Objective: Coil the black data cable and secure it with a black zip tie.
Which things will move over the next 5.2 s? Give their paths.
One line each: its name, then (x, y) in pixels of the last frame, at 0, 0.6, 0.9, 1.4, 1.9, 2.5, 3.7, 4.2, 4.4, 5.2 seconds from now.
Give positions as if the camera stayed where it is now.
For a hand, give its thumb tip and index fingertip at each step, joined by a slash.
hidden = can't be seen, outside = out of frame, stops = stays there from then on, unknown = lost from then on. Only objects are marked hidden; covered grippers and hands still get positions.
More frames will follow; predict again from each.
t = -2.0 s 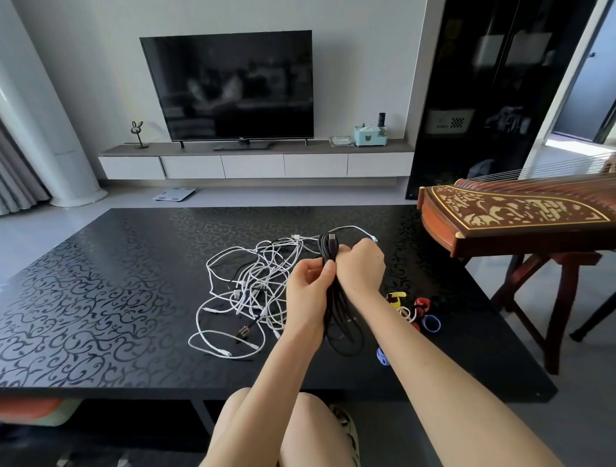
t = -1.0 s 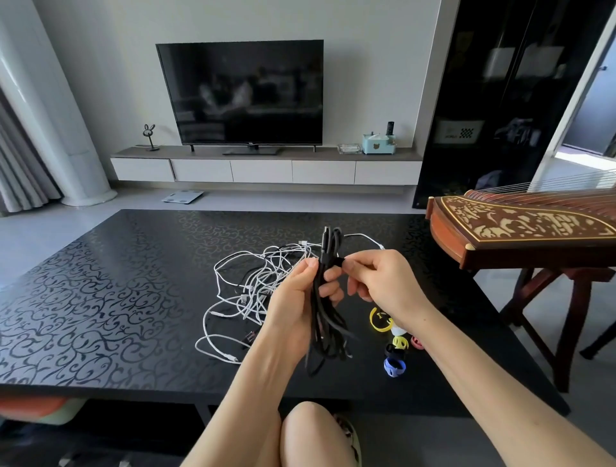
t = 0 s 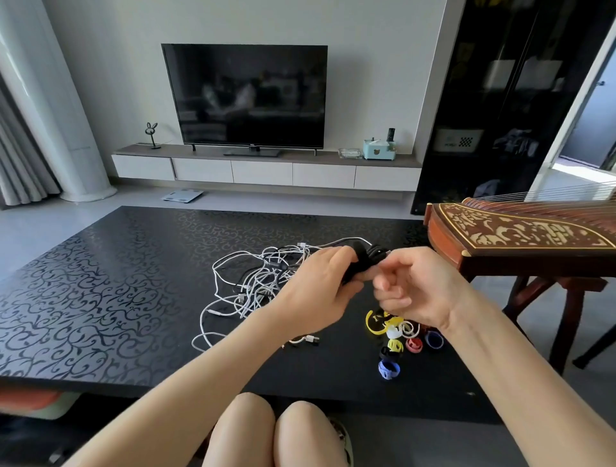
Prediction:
black data cable: (358, 264) (334, 305) (333, 308) (348, 268) (395, 277) (324, 320) (357, 307) (346, 299) (326, 315) (332, 300)
black zip tie: (363, 262) (364, 276) (360, 275) (358, 265) (403, 271) (330, 350) (365, 336) (343, 345) (320, 346) hidden
black zip tie: (389, 355) (389, 355) (389, 355) (389, 355) (389, 355) (389, 355) (387, 294) (383, 299) (381, 300) (355, 305)
left hand: (357, 278)/(350, 266) (364, 270)/(350, 289) (354, 276)/(353, 283) (352, 270)/(351, 272) (340, 269)/(344, 288) (331, 289)/(332, 303) (368, 291)/(374, 296) (368, 292)/(370, 301) (366, 294)/(357, 303) (333, 275)/(340, 281)
right hand: (375, 267)/(353, 271) (362, 278)/(352, 277) (368, 269)/(360, 275) (359, 280)/(346, 290) (387, 270)/(392, 281) (419, 346)/(408, 333) (400, 294)/(398, 304) (365, 308)/(362, 317) (380, 304)/(383, 318) (346, 294)/(340, 293)

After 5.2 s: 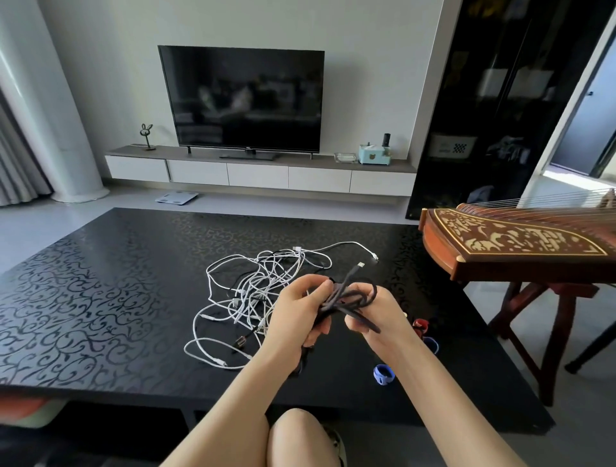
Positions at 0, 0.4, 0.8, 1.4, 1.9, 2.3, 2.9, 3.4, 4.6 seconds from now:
black data cable: (327, 306) (331, 285) (360, 290) (386, 293) (397, 290) (398, 291) (387, 299) (391, 288) (386, 313)
black zip tie: (351, 312) (326, 288) (349, 297) (379, 280) (405, 270) (401, 270) (387, 276) (404, 268) (392, 324)
left hand: (329, 281)/(336, 286) (313, 282)/(322, 291) (337, 284)/(341, 292) (376, 271)/(378, 285) (390, 270)/(393, 263) (388, 271)/(399, 277) (379, 278)/(391, 283) (385, 278)/(382, 284) (374, 317)/(372, 317)
right hand: (342, 300)/(336, 299) (367, 304)/(349, 299) (372, 313)/(361, 301) (402, 288)/(390, 283) (416, 263)/(416, 256) (412, 266)/(409, 243) (389, 273)/(382, 263) (418, 245)/(414, 252) (393, 333)/(388, 339)

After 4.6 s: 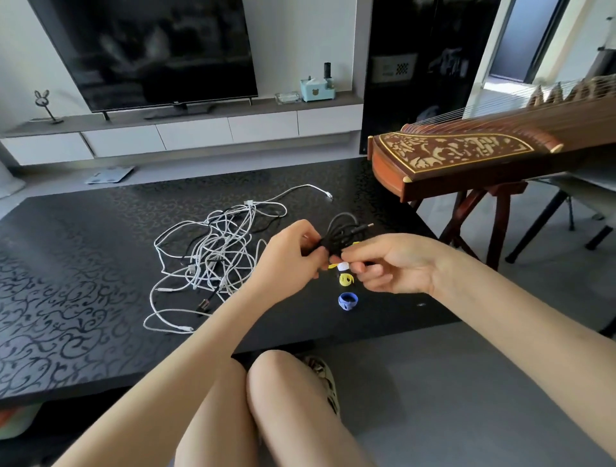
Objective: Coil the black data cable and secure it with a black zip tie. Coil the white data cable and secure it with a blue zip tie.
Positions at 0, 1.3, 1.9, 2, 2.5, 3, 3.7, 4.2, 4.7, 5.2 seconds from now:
black data cable: (332, 243) (368, 204) (356, 217) (351, 224) (387, 230) (342, 264) (288, 348) (274, 323) (274, 307) (219, 259)
black zip tie: (334, 250) (359, 230) (373, 225) (376, 229) (388, 252) (340, 265) (316, 317) (316, 298) (275, 284) (242, 273)
left hand: (321, 249)/(319, 249) (351, 218)/(349, 230) (350, 210)/(353, 215) (355, 214)/(365, 221) (370, 231)/(380, 228) (328, 250)/(315, 246) (315, 325)/(301, 327) (308, 303)/(316, 307) (300, 297)/(318, 314) (239, 266)/(254, 267)
right hand: (339, 259)/(333, 266) (372, 254)/(342, 244) (382, 239)/(367, 228) (386, 243)/(375, 239) (400, 264)/(389, 266) (336, 276)/(326, 272) (298, 307)/(303, 304) (322, 293)/(319, 297) (312, 277)/(313, 273) (235, 272)/(237, 271)

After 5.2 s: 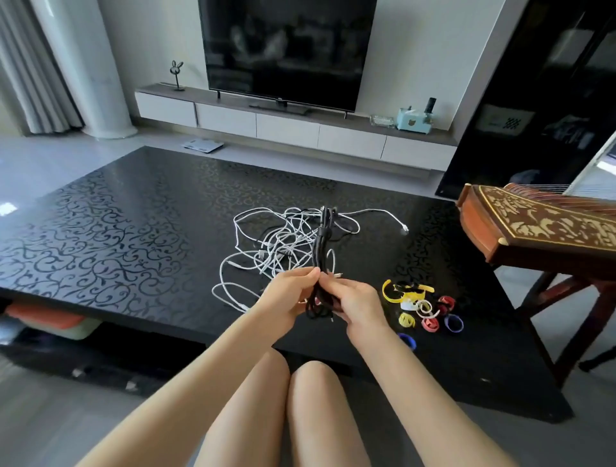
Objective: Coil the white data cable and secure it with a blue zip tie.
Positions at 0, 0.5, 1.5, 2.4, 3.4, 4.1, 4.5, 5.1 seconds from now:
black data cable: (321, 262) (170, 244) (119, 261) stops
white data cable: hidden (295, 278) (293, 214) (360, 91) (327, 30) (292, 210) (318, 194) (271, 189)
left hand: (320, 271)/(333, 277) (175, 253)/(169, 261) (292, 248)/(291, 240) (338, 39)/(354, 53) (266, 28)/(287, 58) (322, 167)/(333, 178) (303, 206)/(323, 176) (277, 115)/(280, 129)
right hand: (315, 276)/(316, 275) (288, 291)/(285, 298) (306, 200)/(303, 201) (344, 161)/(337, 174) (388, 63)/(378, 68) (320, 212)/(316, 230) (333, 219)/(337, 221) (306, 282)/(308, 291)

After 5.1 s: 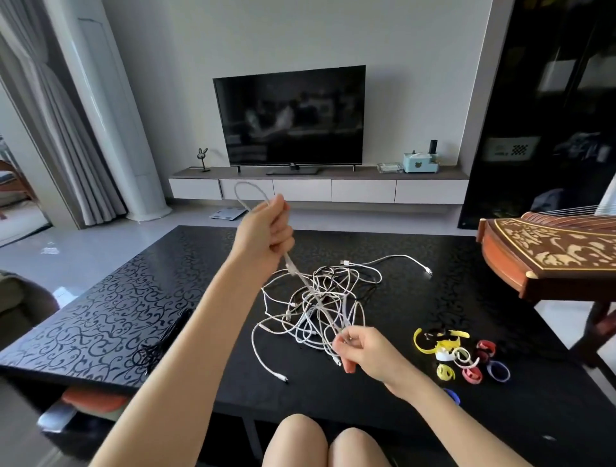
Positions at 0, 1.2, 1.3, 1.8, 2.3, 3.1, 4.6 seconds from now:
white data cable: (289, 262) (302, 262) (304, 257) (314, 239) (232, 155) (295, 246) (301, 233)
left hand: (286, 201)/(290, 213) (313, 260)/(328, 272) (309, 253)/(325, 265) (325, 233)/(328, 252) (232, 138)/(242, 153) (310, 224)/(320, 248) (305, 219)/(315, 240)
right hand: (332, 344)/(335, 353) (317, 226)/(331, 228) (315, 230)/(327, 241) (344, 210)/(332, 226) (319, 270)/(316, 284) (295, 207)/(297, 232) (310, 204)/(313, 218)

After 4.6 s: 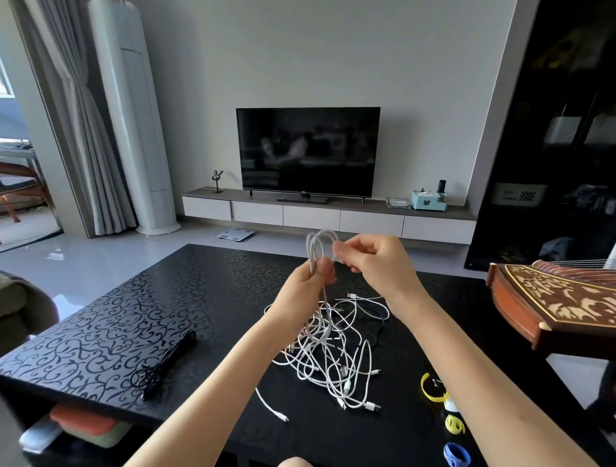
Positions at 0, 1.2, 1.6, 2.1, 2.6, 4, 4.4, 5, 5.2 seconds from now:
white data cable: (321, 268) (251, 254) (277, 295) (327, 312) (321, 310) (321, 366) (336, 369) (336, 433) (348, 440)
left hand: (325, 255)/(334, 276) (250, 220)/(253, 243) (291, 258)/(298, 286) (337, 288)/(338, 331) (326, 275)/(336, 309) (337, 285)/(335, 350) (369, 347)/(351, 369) (389, 403)/(362, 436) (389, 408)/(366, 448)
right hand: (332, 240)/(333, 254) (336, 231)/(332, 242) (310, 296)/(308, 312) (335, 229)/(352, 258) (332, 289)/(332, 301) (334, 337)/(341, 335) (352, 327)/(359, 309) (378, 422)/(381, 406) (399, 432)/(397, 431)

